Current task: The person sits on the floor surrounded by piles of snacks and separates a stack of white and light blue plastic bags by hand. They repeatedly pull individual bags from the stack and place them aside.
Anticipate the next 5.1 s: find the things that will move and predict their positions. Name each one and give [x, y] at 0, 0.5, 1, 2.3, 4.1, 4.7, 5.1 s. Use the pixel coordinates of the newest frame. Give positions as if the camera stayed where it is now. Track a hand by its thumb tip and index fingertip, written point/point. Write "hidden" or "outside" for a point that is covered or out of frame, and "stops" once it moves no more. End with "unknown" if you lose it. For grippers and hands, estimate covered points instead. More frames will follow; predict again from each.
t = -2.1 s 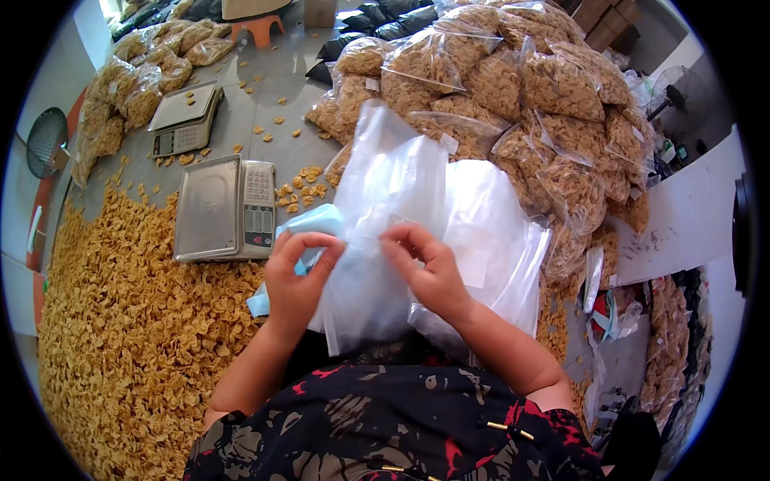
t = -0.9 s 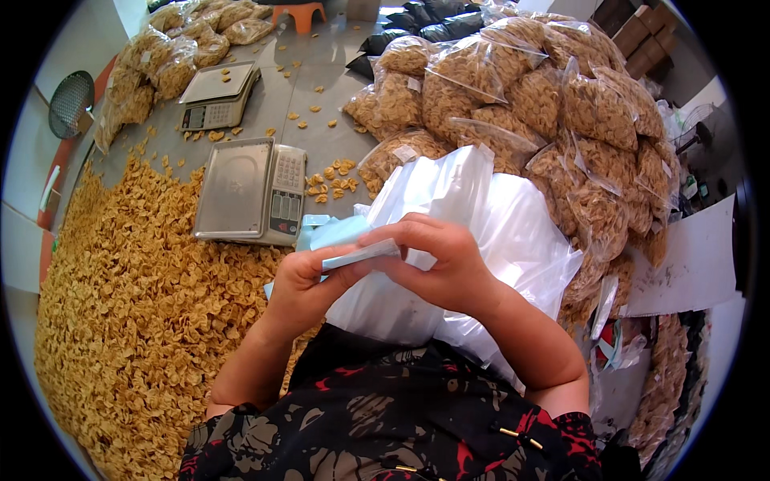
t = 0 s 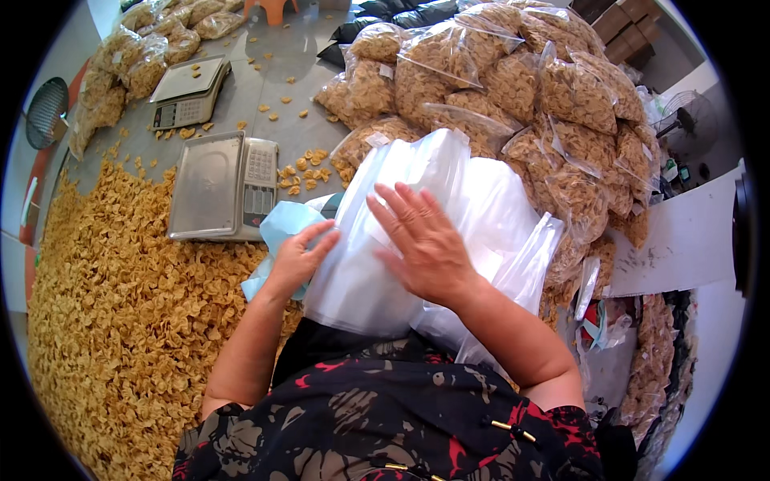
light blue label backing strip: [284, 228] [290, 219] [318, 237] [292, 232] [303, 227] stops
clear plastic bag: [379, 240] [384, 225] [422, 233] [495, 263] hidden hidden hidden
clear plastic bag: hidden hidden hidden [381, 239] [457, 245] [503, 275] [492, 267]
left hand: [337, 239]/[333, 223] [330, 231]/[323, 229] [397, 258]/[398, 249] [344, 262]/[340, 264] [348, 250]/[342, 225] [301, 227]/[300, 204] [297, 226]/[287, 194]
right hand: [385, 246]/[383, 202] [390, 258]/[394, 241] [431, 238]/[425, 248] [373, 250]/[376, 240] [491, 230]/[492, 236] [535, 273]/[542, 258] [525, 289]/[533, 272]

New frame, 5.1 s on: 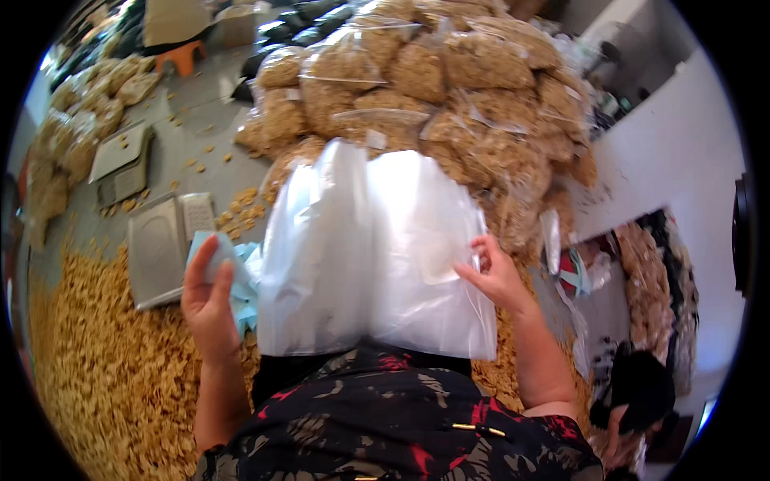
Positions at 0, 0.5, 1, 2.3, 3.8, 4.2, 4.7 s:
light blue label backing strip: [231, 267] [222, 260] [192, 285] [221, 294] [208, 288] [213, 283] [225, 286]
stack of unlabeled clear plastic bags: [316, 253] [316, 253] [316, 253] [316, 253] [285, 255] [281, 257] [291, 267]
clear plastic bag: [316, 253] [316, 253] [316, 253] [316, 253] [294, 253] [322, 242] [424, 255]
left hand: [224, 266]/[210, 240] [207, 263]/[211, 235] [166, 289]/[168, 258] [206, 282]/[221, 290] [257, 264]/[260, 247] [255, 263]/[260, 252] [210, 260]/[209, 257]
right hand: [472, 267]/[476, 248] [298, 274]/[279, 226] [219, 311]/[190, 259] [245, 266]/[230, 251] [289, 270]/[296, 236] [347, 233]/[358, 223] [449, 196]/[447, 170]

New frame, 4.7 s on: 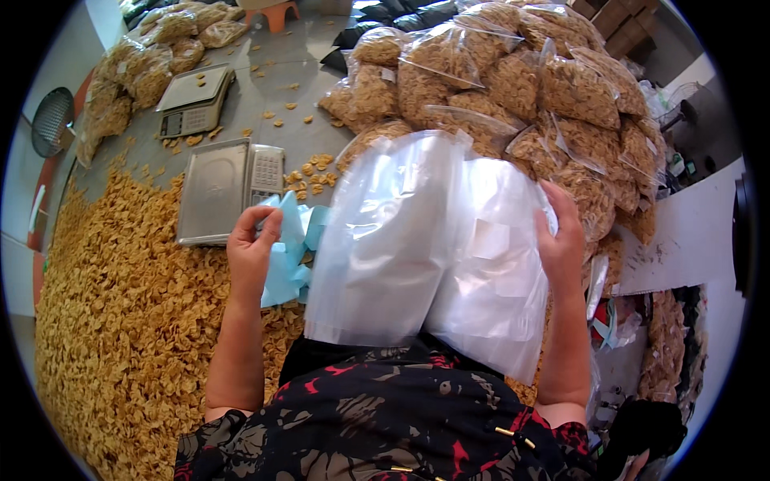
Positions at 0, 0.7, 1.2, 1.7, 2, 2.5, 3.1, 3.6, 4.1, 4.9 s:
light blue label backing strip: [289, 247] [273, 225] [297, 243] [298, 223] [289, 196] [317, 215] [292, 202] [253, 194] [255, 211] [274, 193]
stack of unlabeled clear plastic bags: [383, 240] [383, 240] [383, 240] [377, 240] [372, 230] [398, 233] [371, 237] [377, 254] stops
clear plastic bag: [383, 240] [383, 240] [383, 240] [377, 240] [373, 230] [401, 227] [501, 254] [495, 263] stops
clear plastic bag: hidden hidden hidden hidden hidden hidden [370, 237] [377, 254] stops
left hand: [279, 217]/[279, 214] [288, 239]/[279, 191] [320, 283]/[320, 271] [336, 236]/[328, 217] [317, 229]/[311, 203] [362, 258]/[359, 226] [304, 221]/[306, 212] [258, 223]/[239, 160] [253, 218]/[238, 166] [271, 207]/[276, 204]
right hand: [533, 214]/[537, 188] [308, 238]/[297, 186] [338, 263]/[334, 254] [406, 237]/[406, 225] [391, 266]/[390, 216] [376, 247]/[383, 250] [550, 256]/[554, 260] [337, 252]/[304, 169] [284, 217]/[273, 164] [420, 163]/[414, 145]

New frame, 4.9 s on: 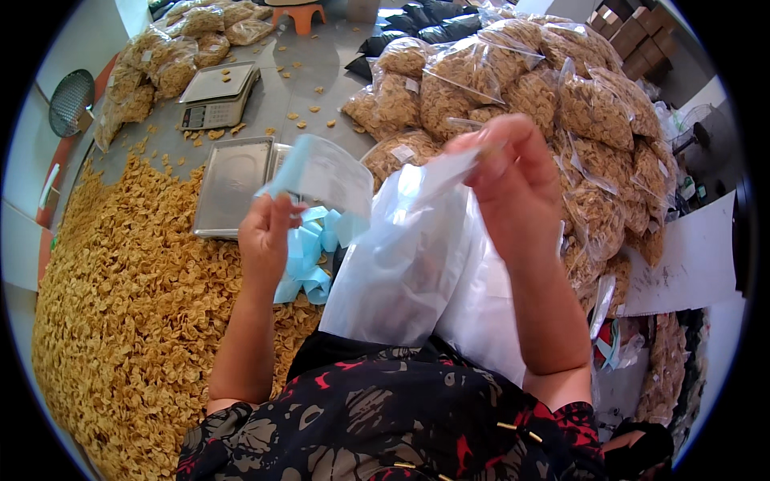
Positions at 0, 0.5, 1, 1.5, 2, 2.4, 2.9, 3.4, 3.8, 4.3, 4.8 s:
light blue label backing strip: [301, 192] [313, 210] [311, 229] [315, 218] [318, 247] [298, 234] [290, 247] [273, 238] [275, 281] [249, 267] [267, 234]
stack of unlabeled clear plastic bags: [397, 259] [392, 235] [403, 233] [398, 245] [416, 244] stops
clear plastic bag: [397, 259] [392, 235] [401, 233] [401, 240] [435, 229] [516, 266] stops
left hand: [298, 205]/[301, 204] [336, 222]/[334, 202] [369, 246]/[366, 218] [355, 232]/[357, 220] [384, 243]/[385, 227] [248, 196]/[266, 200] [242, 207]/[261, 215] [234, 227]/[252, 198] [240, 238]/[253, 182] [215, 235]/[261, 195] [238, 281]/[248, 220]
right hand: [452, 173]/[447, 156] [434, 244]/[435, 221] [373, 239]/[383, 238] [537, 232]/[530, 242] [482, 234]/[483, 242] [561, 223]/[573, 199] [334, 262]/[318, 211] [324, 317]/[302, 302] [307, 261]/[292, 217] [306, 246]/[309, 217] [340, 223]/[340, 223]

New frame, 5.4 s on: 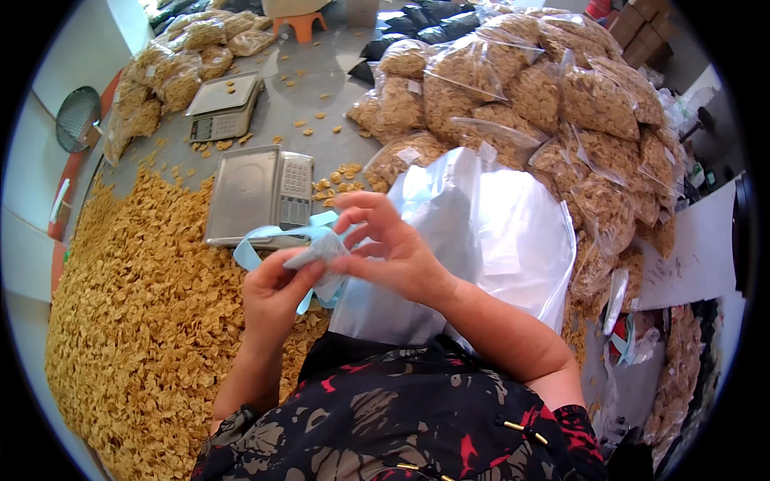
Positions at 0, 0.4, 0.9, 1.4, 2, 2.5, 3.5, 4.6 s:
light blue label backing strip: [295, 244] [307, 255] [329, 209] [322, 232] [336, 232] [308, 229] [314, 249] [340, 222]
stack of unlabeled clear plastic bags: [409, 247] [409, 247] [400, 243] [402, 242] [414, 242] [408, 242] [408, 242] [421, 264]
clear plastic bag: [409, 247] [409, 247] [400, 243] [398, 224] [422, 231] [517, 266] stops
left hand: [316, 269]/[314, 247] [333, 282]/[331, 291] [354, 236]/[350, 218] [380, 250]/[375, 215] [381, 241]/[393, 224] [314, 210]/[310, 197] [348, 292]/[359, 298] [398, 266]/[388, 229]
right hand: [340, 264]/[337, 243] [362, 261]/[360, 251] [441, 251]/[442, 235] [396, 239]/[412, 235] [463, 247]/[458, 249] [575, 236]/[575, 219] [372, 278]/[366, 268] [408, 236]/[422, 242]

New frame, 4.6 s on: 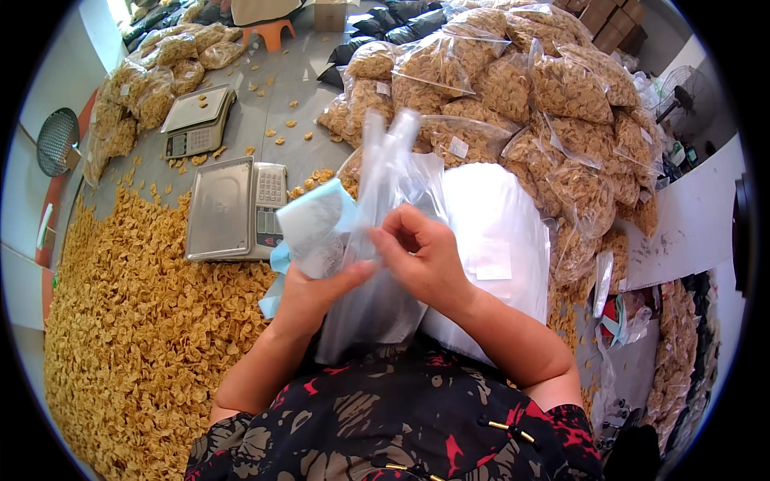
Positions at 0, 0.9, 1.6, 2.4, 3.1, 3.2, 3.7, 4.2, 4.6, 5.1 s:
light blue label backing strip: [307, 228] [293, 240] [303, 255] [293, 263] [313, 237] [311, 237] [462, 199] [340, 184] [265, 238] [304, 241]
stack of labeled clear plastic bags: [493, 259] [493, 259] [493, 259] [493, 259] [493, 259] [493, 259] [520, 302] [500, 273] [490, 263] [526, 269]
clear plastic bag: [383, 234] [500, 259] [491, 271] [491, 271] [491, 271] [491, 271] hidden hidden hidden hidden
clear plastic bag: hidden [376, 256] [376, 256] [376, 256] [391, 243] [384, 242] [516, 261] [492, 271] [494, 265] [532, 273]
white sticker label: hidden hidden [314, 267] [417, 225] [396, 238] [403, 237] hidden hidden hidden hidden
left hand: [367, 268]/[355, 232] [305, 228]/[303, 220] [319, 286]/[271, 209] [258, 245]/[259, 248] [330, 250]/[332, 251] [328, 251]/[332, 251] [515, 277]/[513, 277] [243, 148]/[257, 147] [186, 234]/[187, 241] [327, 258]/[329, 238]
right hand: [374, 238]/[388, 243] [568, 253]/[576, 223] [333, 276]/[314, 255] [412, 219]/[413, 214] [409, 248]/[403, 228] [464, 240]/[466, 221] [564, 272]/[561, 257] [520, 284]/[537, 240] [528, 263]/[555, 235] [566, 307]/[553, 310]

